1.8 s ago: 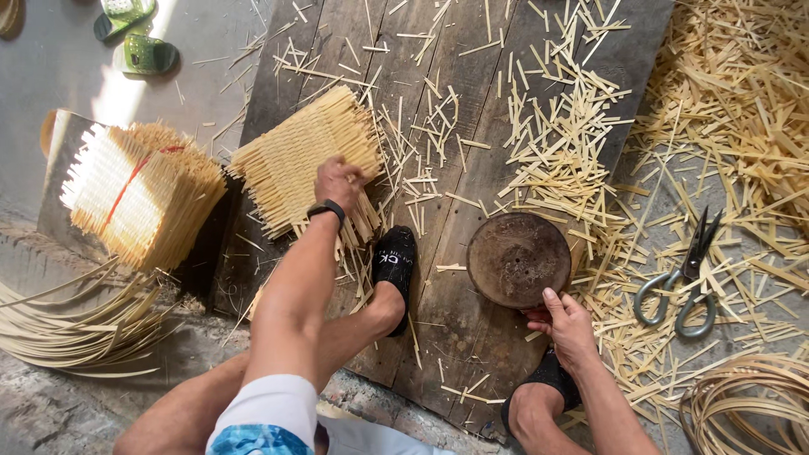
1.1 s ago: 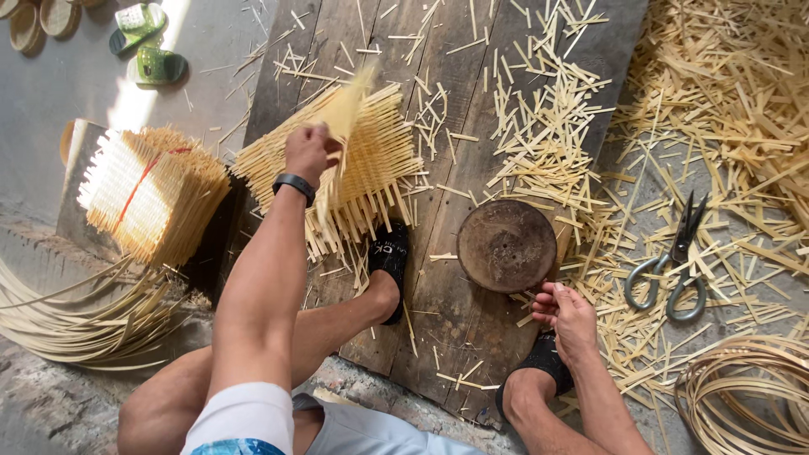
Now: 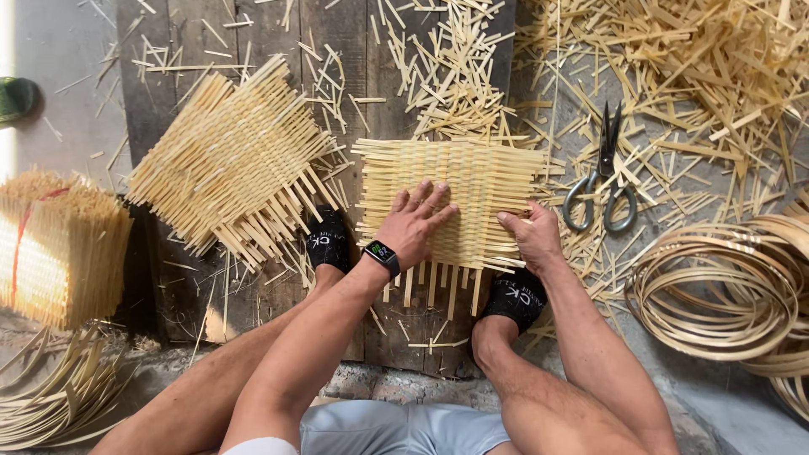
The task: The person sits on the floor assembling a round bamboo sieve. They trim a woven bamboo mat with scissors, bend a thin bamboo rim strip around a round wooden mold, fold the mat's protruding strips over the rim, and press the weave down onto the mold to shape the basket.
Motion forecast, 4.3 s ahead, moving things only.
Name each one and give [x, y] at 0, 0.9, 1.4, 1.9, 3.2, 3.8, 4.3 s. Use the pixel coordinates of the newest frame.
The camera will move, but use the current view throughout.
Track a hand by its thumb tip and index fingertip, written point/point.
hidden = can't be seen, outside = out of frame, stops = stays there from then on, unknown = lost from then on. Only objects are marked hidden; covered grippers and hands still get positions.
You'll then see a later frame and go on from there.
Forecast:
thin bamboo rim hoop: hidden hidden hidden [703, 329] [490, 243] [474, 240] [460, 197]
left hand: [425, 250]/[457, 202] [426, 263]/[455, 212] [420, 275]/[448, 222] [450, 256]/[454, 208] [409, 181]/[425, 203] [404, 167]/[397, 202] [397, 178]/[396, 175]
right hand: [499, 216]/[502, 206] [492, 220]/[500, 208] [687, 285]/[709, 293] [746, 369]/[751, 375] [593, 200]/[559, 220] [576, 185]/[565, 219] [520, 193]/[526, 187]

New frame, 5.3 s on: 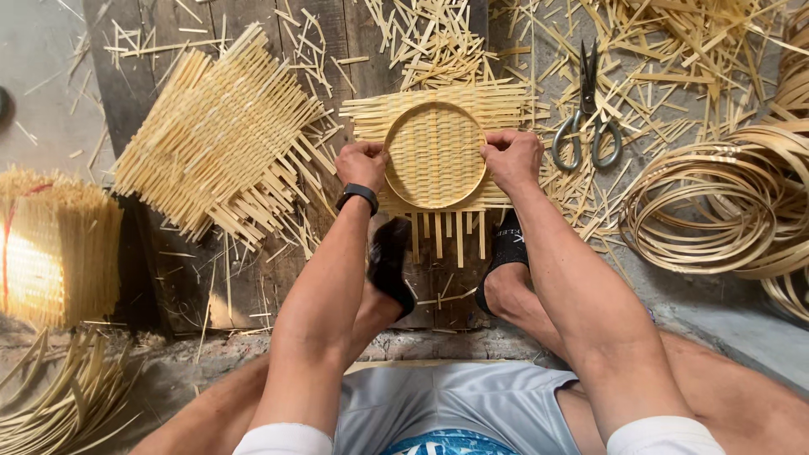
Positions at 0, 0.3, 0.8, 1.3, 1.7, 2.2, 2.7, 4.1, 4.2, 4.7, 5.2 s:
woven bamboo mat shaped into a sieve: [436, 152] [436, 152] [436, 152] [446, 143] [446, 141] [439, 157] [439, 160] [447, 124] [449, 123] [456, 137] [457, 138]
round wooden mold: hidden hidden hidden hidden hidden hidden hidden [435, 145] [440, 142] [452, 153] [452, 156]
thin bamboo rim hoop: [435, 154] [439, 157] [439, 157] [449, 163] [451, 163] [442, 172] [442, 170] hidden hidden hidden hidden
large metal scissors: [588, 116] [588, 116] [588, 116] [588, 116] [588, 116] [588, 116] [588, 116] [582, 172] [574, 195] [508, 206] [526, 171]
left hand: [384, 153]/[380, 145] [389, 154]/[384, 149] [390, 156]/[384, 153] [442, 114]/[443, 102] [438, 115]/[440, 114] [433, 120]/[431, 125] [431, 97]/[429, 109] [461, 174]/[443, 116] [465, 172]/[447, 111] [480, 174]/[444, 127] [480, 178]/[443, 131]
right hand: [483, 148]/[486, 138] [487, 149]/[491, 140] [491, 150]/[495, 140] [422, 218]/[410, 154] [428, 207]/[420, 164] [450, 121]/[446, 127] [453, 106]/[456, 129] [555, 190]/[565, 190] [551, 207]/[561, 215] [521, 214]/[535, 197] [540, 178]/[545, 178]

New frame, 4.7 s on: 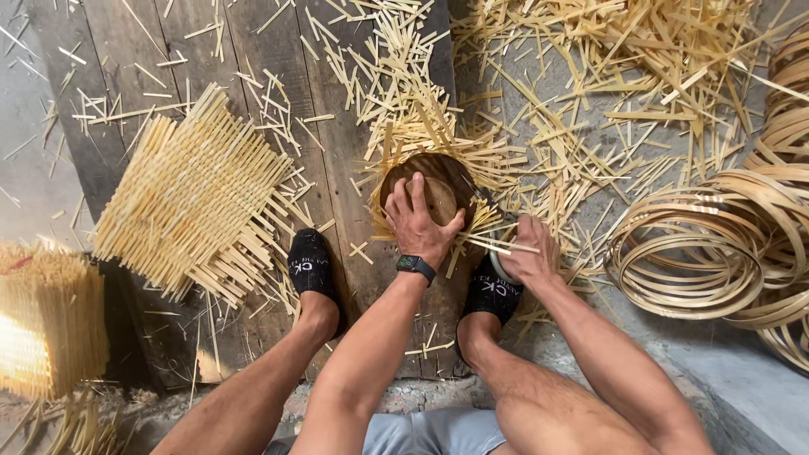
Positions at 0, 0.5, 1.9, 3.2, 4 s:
woven bamboo mat shaped into a sieve: [427, 190] [429, 189] [422, 202] [418, 208] [416, 208]
round wooden mold: [429, 196] [430, 199] [428, 218] stops
large metal scissors: [496, 234] [512, 199] [502, 185] [485, 185] [483, 188]
left hand: [459, 214]/[418, 173] [460, 218]/[418, 175] [444, 241]/[456, 205] [447, 236]/[418, 188] [450, 240]/[425, 187]
right hand: [507, 246]/[521, 228] [524, 210]/[529, 211] [536, 177]/[540, 185] [500, 190]/[517, 184] [492, 200]/[513, 186]

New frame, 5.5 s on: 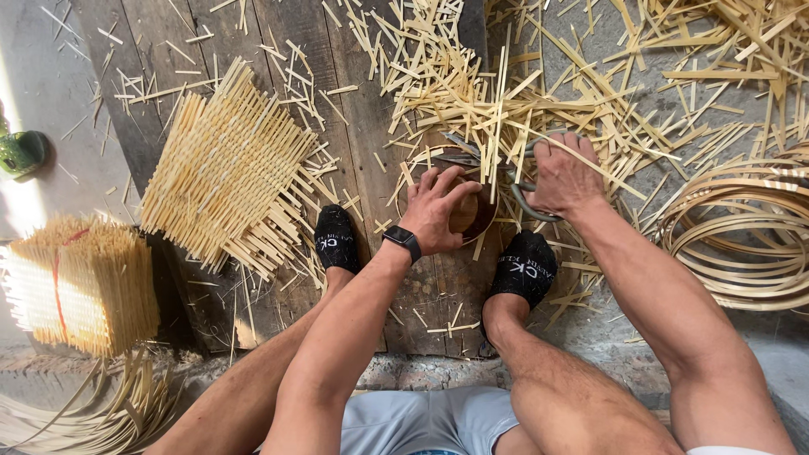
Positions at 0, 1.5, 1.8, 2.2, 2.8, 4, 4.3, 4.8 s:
woven bamboo mat shaped into a sieve: [449, 190] hidden hidden hidden [457, 193] [403, 164] [406, 167] [403, 185]
round wooden mold: [449, 200] [448, 211] [449, 205] [453, 197] [467, 196] [549, 191] [549, 194] [531, 212]
thin bamboo rim hoop: hidden [450, 213] [452, 210] [454, 199] [460, 194] [403, 164] [406, 167] [403, 185]
large metal scissors: [508, 167] [617, 124] stops
left hand: [455, 239]/[477, 187] [418, 192]/[412, 187] [416, 184]/[410, 182] [431, 219]/[434, 224] [444, 211]/[436, 192] [348, 147]/[357, 142] [359, 156]/[359, 153] [339, 164]/[333, 156]
right hand: [522, 180]/[552, 161] [494, 214]/[494, 214] [498, 209]/[498, 210] [493, 220]/[493, 227] [457, 227]/[490, 182] [572, 204]/[547, 187] [565, 207]/[544, 192] [563, 225]/[550, 201]

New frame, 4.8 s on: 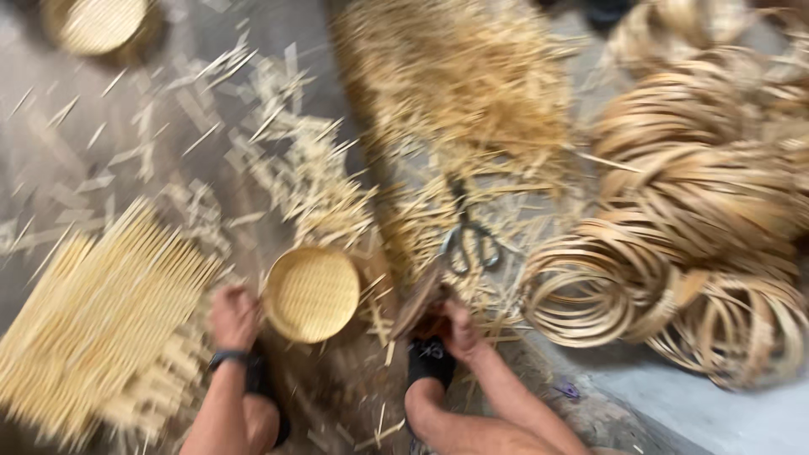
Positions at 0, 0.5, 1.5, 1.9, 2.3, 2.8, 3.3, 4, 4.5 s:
woven bamboo mat shaped into a sieve: [311, 293] [309, 299] [334, 296] [202, 91] outside stops
round wooden mold: [423, 297] [424, 307] [429, 303] [432, 294] [402, 290] [331, 270] [330, 270] [330, 270] hidden
thin bamboo rim hoop: [311, 293] [309, 299] [334, 296] [202, 91] outside stops
square woven bamboo mat: [116, 316] [116, 316] [116, 316] [116, 316] [116, 316] [116, 316] [106, 293] [153, 230] [338, 267]
left hand: [247, 284]/[240, 278] [272, 300]/[266, 297] [294, 285]/[290, 286] [182, 135]/[195, 143] [351, 260]/[361, 277] [283, 273]/[273, 254] [211, 309]/[170, 273] [200, 275]/[179, 248] [359, 322]/[351, 313]
right hand: [447, 300]/[434, 284] [439, 308]/[430, 290] [450, 304]/[439, 289] [455, 296]/[440, 284] [428, 289]/[401, 296] [369, 264]/[365, 265] [407, 286]/[402, 289] [404, 273]/[394, 276] [381, 270]/[386, 266]

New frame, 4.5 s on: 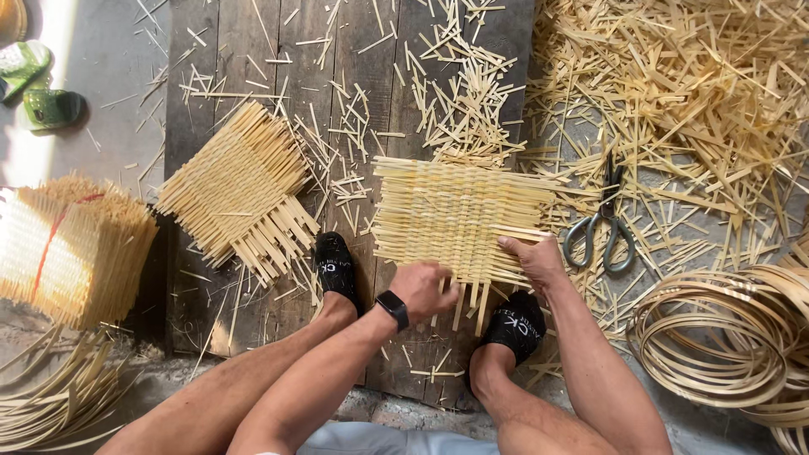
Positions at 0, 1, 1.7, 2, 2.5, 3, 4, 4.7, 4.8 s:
square woven bamboo mat: [461, 224] [455, 231] [447, 242] stops
thin bamboo rim hoop: hidden hidden hidden [702, 364] [770, 388] outside [532, 438] [519, 423] [519, 392]
left hand: [455, 282]/[450, 271] [433, 271]/[459, 240] [429, 297]/[450, 250] [439, 282]/[444, 239] [473, 290]/[476, 249] [575, 366]/[587, 314] [512, 288]/[515, 329] [473, 253]/[459, 304] [466, 244]/[471, 289]
right hand: [497, 243]/[502, 241] [498, 251]/[505, 245] [773, 418]/outside [773, 392]/[785, 389] outside outside [521, 348]/[536, 325] [476, 323]/[498, 335] [474, 313]/[500, 323]

